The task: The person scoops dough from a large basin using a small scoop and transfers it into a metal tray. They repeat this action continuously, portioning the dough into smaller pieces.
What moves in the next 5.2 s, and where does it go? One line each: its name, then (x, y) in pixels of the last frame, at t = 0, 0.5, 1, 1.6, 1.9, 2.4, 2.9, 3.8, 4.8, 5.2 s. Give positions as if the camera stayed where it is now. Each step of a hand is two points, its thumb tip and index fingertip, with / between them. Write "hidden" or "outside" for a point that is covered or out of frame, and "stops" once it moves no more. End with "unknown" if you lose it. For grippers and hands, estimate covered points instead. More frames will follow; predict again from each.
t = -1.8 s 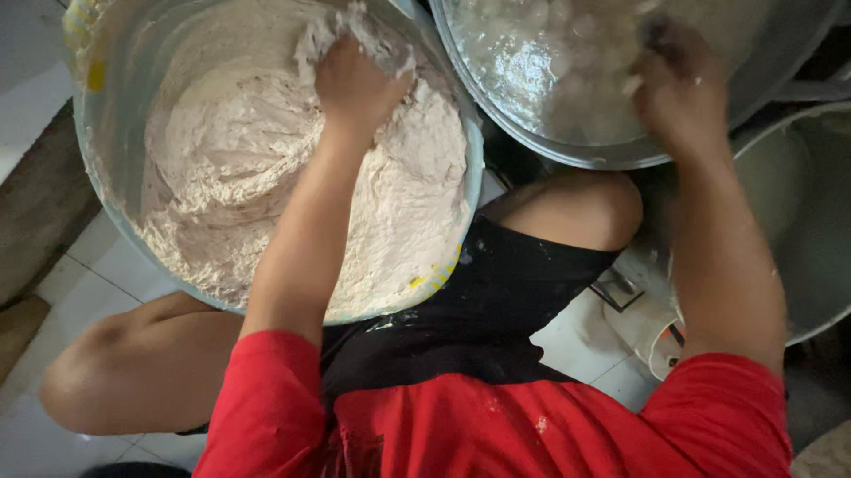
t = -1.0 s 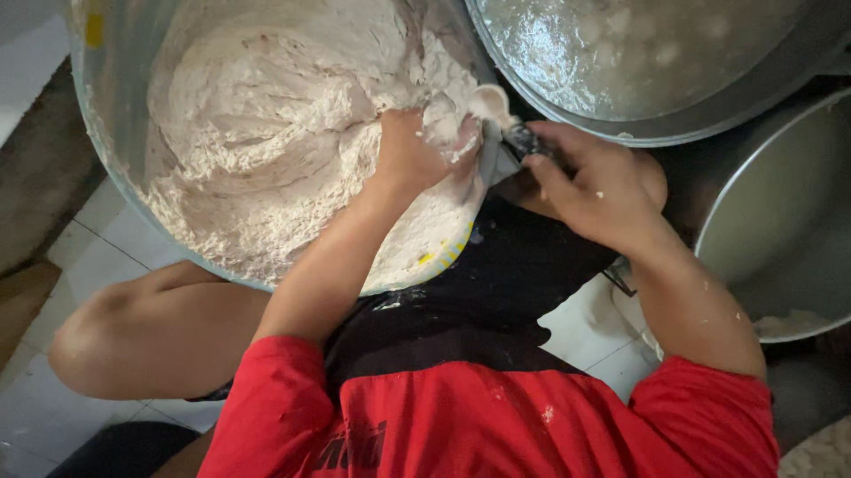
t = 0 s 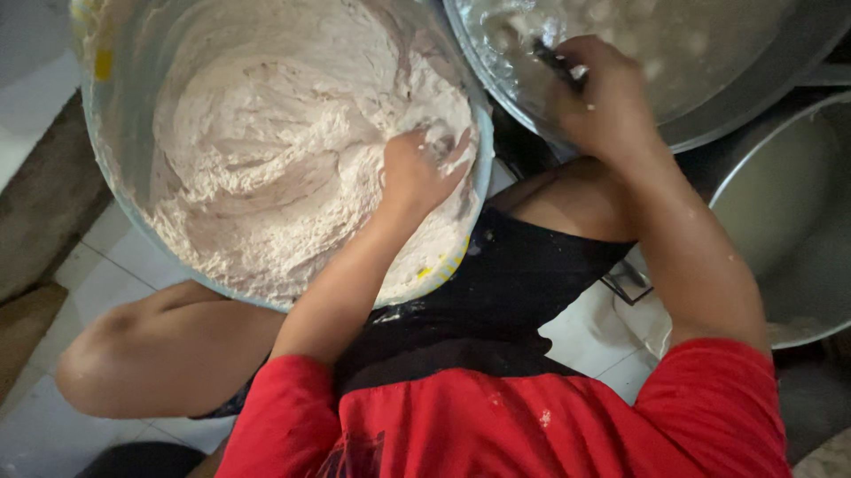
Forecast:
small white scoop with black handle: (537, 45) (495, 158) (610, 124) (494, 172) (523, 144) (714, 22) (519, 145) (566, 126) (635, 108) (503, 164)
left hand: (464, 160)/(466, 139) (480, 152)/(466, 143) (479, 156)/(447, 159) (485, 165)/(473, 152) (472, 130)/(430, 116) (455, 133)/(430, 118) (488, 145)/(473, 134) (488, 138)/(477, 135) (489, 137)/(473, 141) (493, 161)/(478, 148)
right hand: (555, 71)/(560, 34) (518, 190)/(512, 161) (616, 151)/(629, 122) (519, 202)/(512, 166) (555, 171)/(546, 139) (722, 55)/(737, 17) (539, 177)/(537, 151) (581, 164)/(583, 139) (626, 149)/(633, 121) (523, 196)/(514, 161)

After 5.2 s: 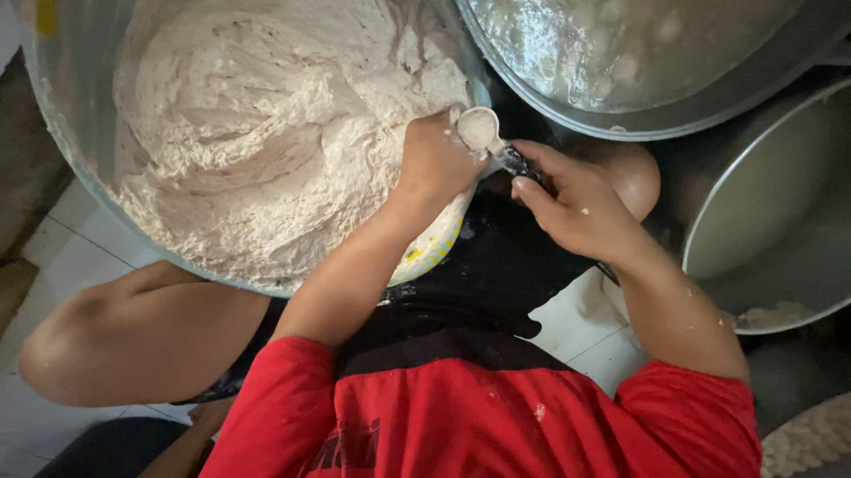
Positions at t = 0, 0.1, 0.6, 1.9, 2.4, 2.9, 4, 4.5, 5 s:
small white scoop with black handle: (499, 146) (497, 145) outside (476, 120) (557, 25) (480, 114) (542, 56) (479, 120) outside
left hand: (488, 141)/(472, 127) (484, 140)/(466, 124) (420, 246)/(394, 192) (471, 115)/(447, 102) (463, 110)/(439, 103) (472, 105)/(460, 91) (461, 106)/(445, 97) (470, 111)/(457, 104) (466, 118)/(444, 95)
right hand: (519, 181)/(510, 143) (519, 180)/(506, 149) (711, 18)/outside (510, 156)/(497, 120) (576, 65)/(579, 22) (513, 147)/(504, 109) (562, 103)/(563, 72) (515, 150)/(507, 118) outside

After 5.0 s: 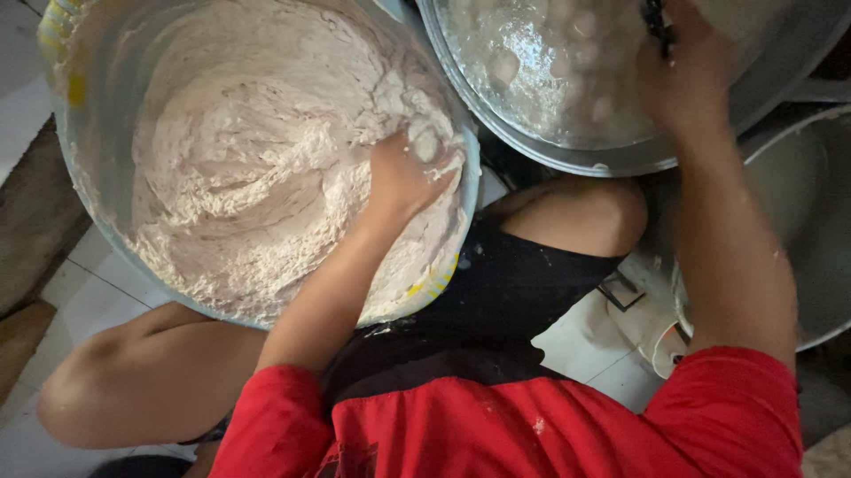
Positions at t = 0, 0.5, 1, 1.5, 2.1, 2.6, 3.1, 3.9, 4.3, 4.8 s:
small white scoop with black handle: (652, 11) (478, 149) (538, 64) (474, 142) (511, 67) (461, 159) (524, 22) (446, 121) (484, 30) (441, 112)
left hand: (453, 160)/(431, 140) (462, 151)/(444, 136) (464, 160)/(429, 155) (454, 145)/(437, 134) (460, 158)/(438, 150) (454, 153)/(440, 143) (375, 124)/(323, 122) (437, 125)/(414, 106) (437, 120)/(417, 114) (427, 111)/(413, 105)
right hand: (656, 31)/outside (510, 181)/(503, 147) (540, 107)/(536, 61) (507, 173)/(499, 139) (535, 101)/(531, 57) (486, 194)/(477, 152) (527, 60)/(526, 19) (476, 152)/(472, 119) (512, 63)/(501, 34) (476, 139)/(466, 108)

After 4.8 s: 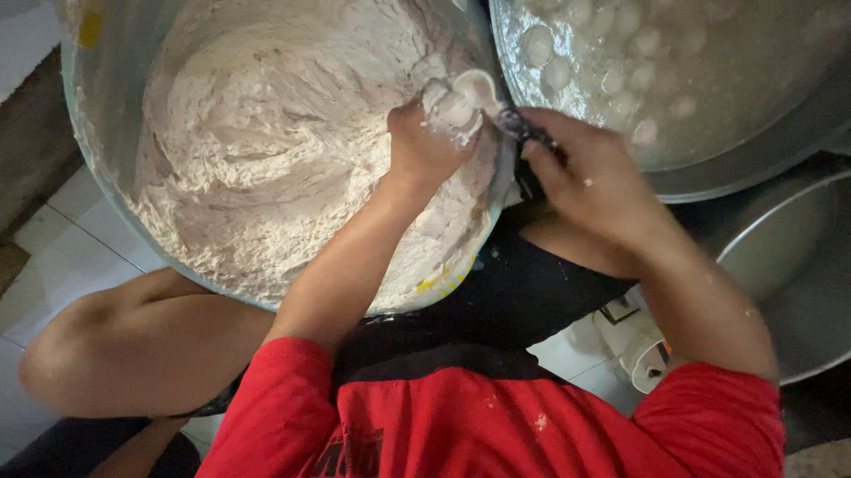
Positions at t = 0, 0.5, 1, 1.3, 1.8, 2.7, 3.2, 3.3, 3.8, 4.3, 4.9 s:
small white scoop with black handle: (497, 113) outside (507, 113) (486, 121) (548, 79) outside (700, 26) (704, 30) (500, 139) (694, 19) (521, 124)
left hand: (476, 107)/(462, 98) (485, 132)/(449, 118) (475, 120)/(458, 103) (475, 115)/(460, 105) (475, 132)/(460, 123) (469, 194)/(421, 190) (473, 126)/(450, 116) (475, 120)/(456, 113) (485, 122)/(471, 110) (490, 131)/(466, 121) (493, 133)/(474, 123)
right hand: (530, 147)/(524, 113) (598, 16)/outside (541, 150)/(534, 113) (522, 153)/(509, 127) outside (656, 16)/(646, 9) unknown

